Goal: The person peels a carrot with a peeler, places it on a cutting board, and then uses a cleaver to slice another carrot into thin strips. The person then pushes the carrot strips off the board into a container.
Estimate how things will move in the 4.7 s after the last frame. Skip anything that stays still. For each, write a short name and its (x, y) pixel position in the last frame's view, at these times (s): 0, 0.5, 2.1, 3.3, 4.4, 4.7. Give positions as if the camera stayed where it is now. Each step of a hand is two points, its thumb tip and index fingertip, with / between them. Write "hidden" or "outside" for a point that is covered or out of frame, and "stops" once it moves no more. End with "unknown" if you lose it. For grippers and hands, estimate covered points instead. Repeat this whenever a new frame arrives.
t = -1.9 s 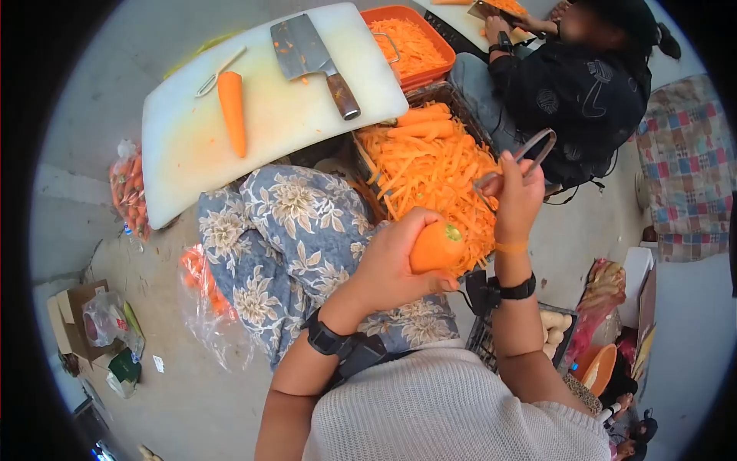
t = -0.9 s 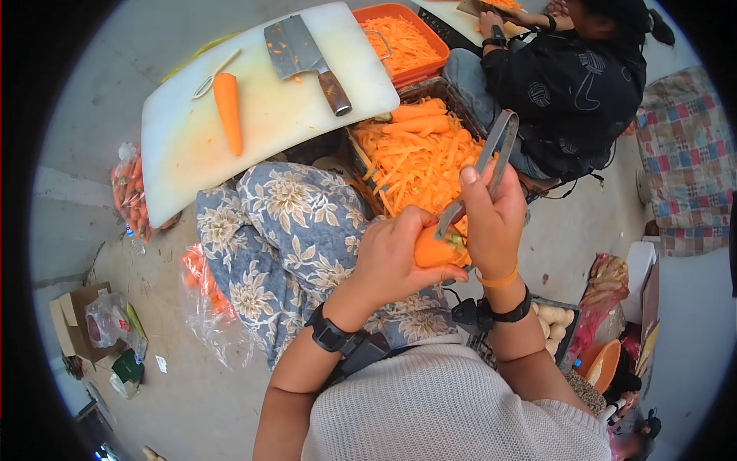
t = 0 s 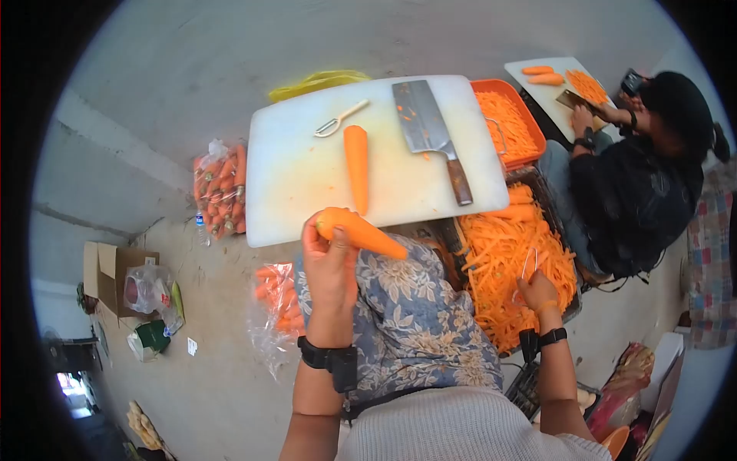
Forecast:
peeled carrot: (359, 233) (281, 190) (329, 177) (329, 177) (320, 185) (324, 188)
peeled carrot: (357, 166) (357, 166) (350, 158) (307, 150) (307, 159) (307, 159)
cleaver with wooden handle: (428, 129) (428, 129) (428, 129) (428, 129) (384, 189) (390, 196)
left hand: (335, 225)/(330, 211) (268, 195)/(262, 201) (344, 206)/(340, 179) (291, 174)/(284, 149) (368, 210)/(374, 194) (375, 214)/(380, 199)
right hand: (518, 277)/(533, 280) (513, 276)/(528, 279) (542, 311)/(543, 304) (510, 221)/(512, 214) (454, 198)/(433, 182) (468, 209)/(444, 189)

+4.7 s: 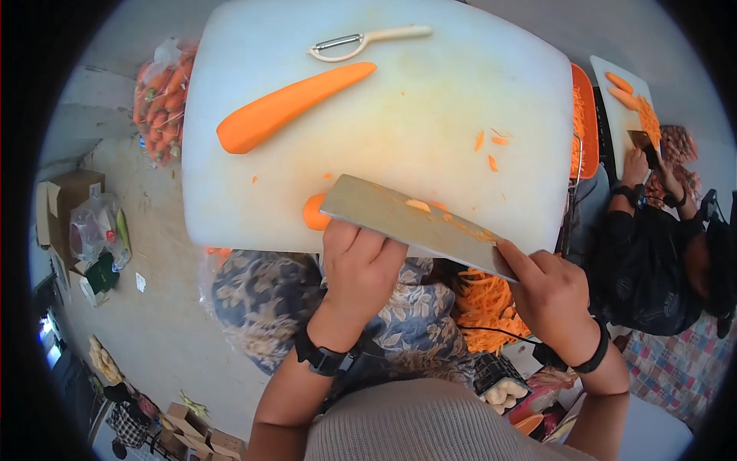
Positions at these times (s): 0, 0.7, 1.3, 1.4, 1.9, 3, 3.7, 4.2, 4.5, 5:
peeled carrot: (319, 212) (337, 206) (333, 204) (332, 205) hidden (406, 201) stops
cleaver with wooden handle: (424, 226) (435, 229) (431, 237) (430, 237) (404, 223) (418, 237) (390, 219) (401, 236) (377, 216) (396, 231)
left hand: (391, 240)/(405, 222) (409, 247)/(421, 234) (400, 249)/(409, 234) (398, 253)/(411, 237) (394, 248)/(408, 232) (395, 252)/(406, 236) (395, 245)/(404, 232) (397, 254)/(408, 240) (398, 249)/(411, 236) (394, 253)/(404, 238)
right hand: (520, 277)/(505, 244) (530, 277)/(518, 243) (534, 290)/(521, 251) (535, 290)/(521, 249) (511, 274)/(497, 237) (529, 294)/(516, 254) (501, 273)/(484, 235) (510, 282)/(494, 243) (488, 264)/(471, 228) (506, 283)/(493, 243)

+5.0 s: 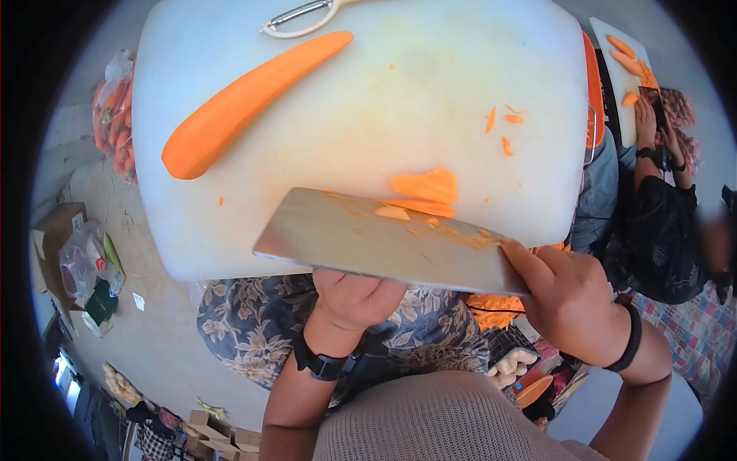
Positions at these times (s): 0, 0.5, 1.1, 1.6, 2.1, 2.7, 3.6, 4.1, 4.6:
peeled carrot: (412, 207) (292, 232) (398, 209) (408, 209) (399, 210) (387, 212) (384, 211) (395, 210) (385, 212)
cleaver with wooden handle: (397, 240) (336, 206) (411, 251) (376, 231) (354, 224) (396, 255) (398, 261) (358, 231) (345, 237)
left hand: (396, 257)/(406, 241) (385, 233)/(400, 222) (386, 253)/(391, 237) (388, 261)/(401, 247) (372, 250)/(382, 235) (371, 257)/(381, 246) (370, 263)/(377, 247) (370, 253)/(380, 240) (355, 247)/(363, 236)
right hand: (527, 282)/(512, 239) (469, 240)/(466, 232) (533, 300)/(526, 263) (506, 274)/(497, 246) (488, 268)/(482, 250) (522, 303)/(514, 263) (531, 315)/(519, 273) (491, 277)/(482, 251) (481, 284)/(481, 269)

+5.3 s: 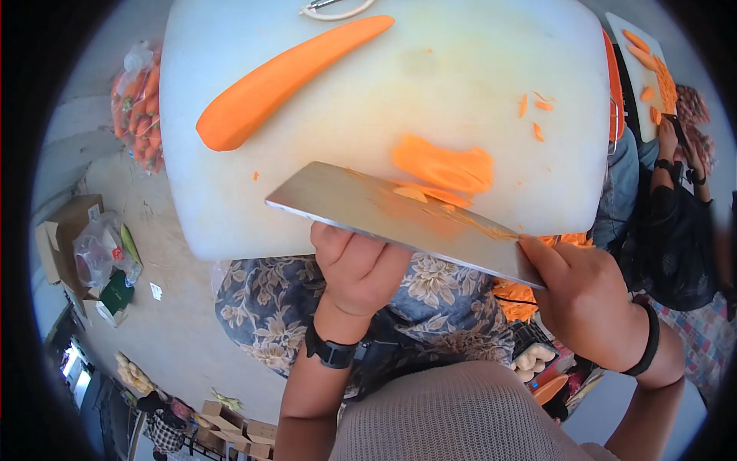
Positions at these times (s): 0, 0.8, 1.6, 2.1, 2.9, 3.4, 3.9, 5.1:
peeled carrot: (428, 192) (427, 188) (433, 191) (418, 185) (429, 191) (418, 191) hidden (414, 188)
cleaver with wooden handle: (409, 220) (391, 211) (394, 209) (382, 217) (435, 230) (437, 239) (357, 185) (378, 206)
left hand: (395, 232)/(407, 220) (397, 224)/(401, 210) (401, 224)/(407, 207) (387, 225)/(396, 214) (392, 236)/(404, 220) (400, 248)/(405, 234) (396, 226)/(403, 213) (385, 229)/(394, 217)
right hand: (537, 278)/(529, 243) (530, 272)/(521, 234) (525, 264)/(521, 242) (524, 274)/(520, 248) (556, 292)/(550, 252) (572, 310)/(553, 256) (491, 231)/(485, 215) (510, 253)/(508, 239)

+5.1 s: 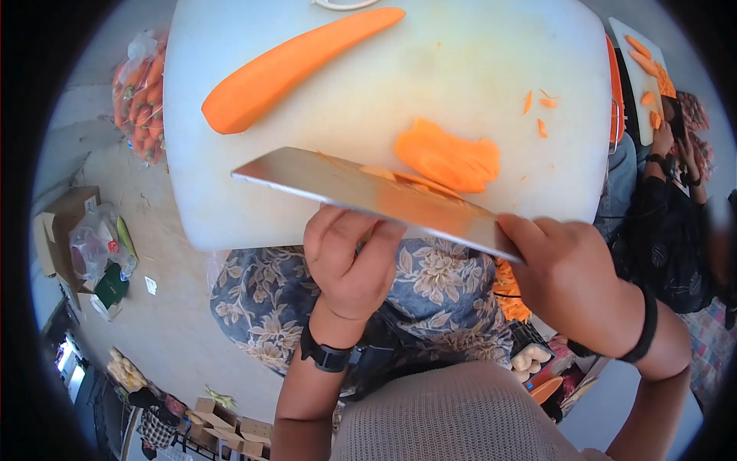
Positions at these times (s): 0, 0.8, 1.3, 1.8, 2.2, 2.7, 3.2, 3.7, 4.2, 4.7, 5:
cleaver with wooden handle: (382, 199) (416, 224) (400, 210) (373, 193) (404, 226) (411, 223) (366, 182) (388, 220) (397, 218) (365, 177) (370, 211)
right hand: (516, 250)/(515, 236) (550, 292)/(545, 251) (532, 267)/(534, 251) (520, 257)/(509, 219) (547, 288)/(539, 245) (546, 277)/(539, 248) (500, 232)/(496, 213) (538, 283)/(530, 244) (538, 276)/(533, 255) (494, 237)/(494, 224) (524, 275)/(524, 264)

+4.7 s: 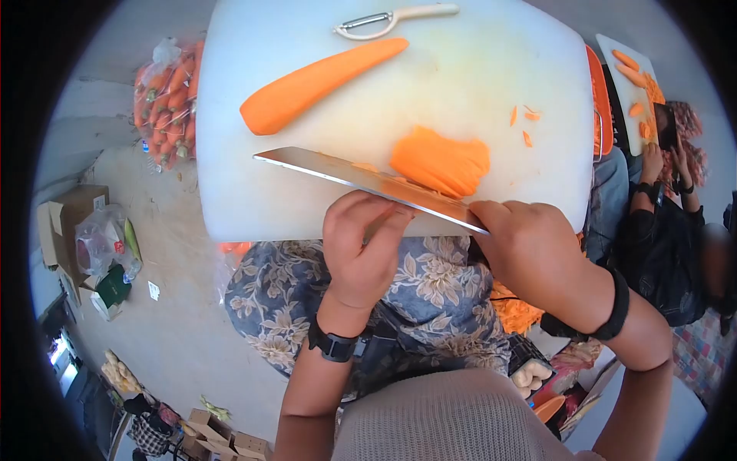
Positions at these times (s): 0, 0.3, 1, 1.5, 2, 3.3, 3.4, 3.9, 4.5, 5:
cleaver with wooden handle: (374, 186) (379, 213) (408, 226) (362, 189) (382, 218) (374, 190) (374, 189) (403, 222) (406, 221) (372, 182)
right hand: (487, 238)/(487, 226) (513, 268)/(512, 256) (528, 273)/(532, 259) (482, 233)/(486, 225) (521, 275)/(509, 242) (503, 247)/(500, 225) (511, 260)/(508, 237) (535, 281)/(526, 257) (540, 269)/(521, 245) (469, 220)/(480, 217)

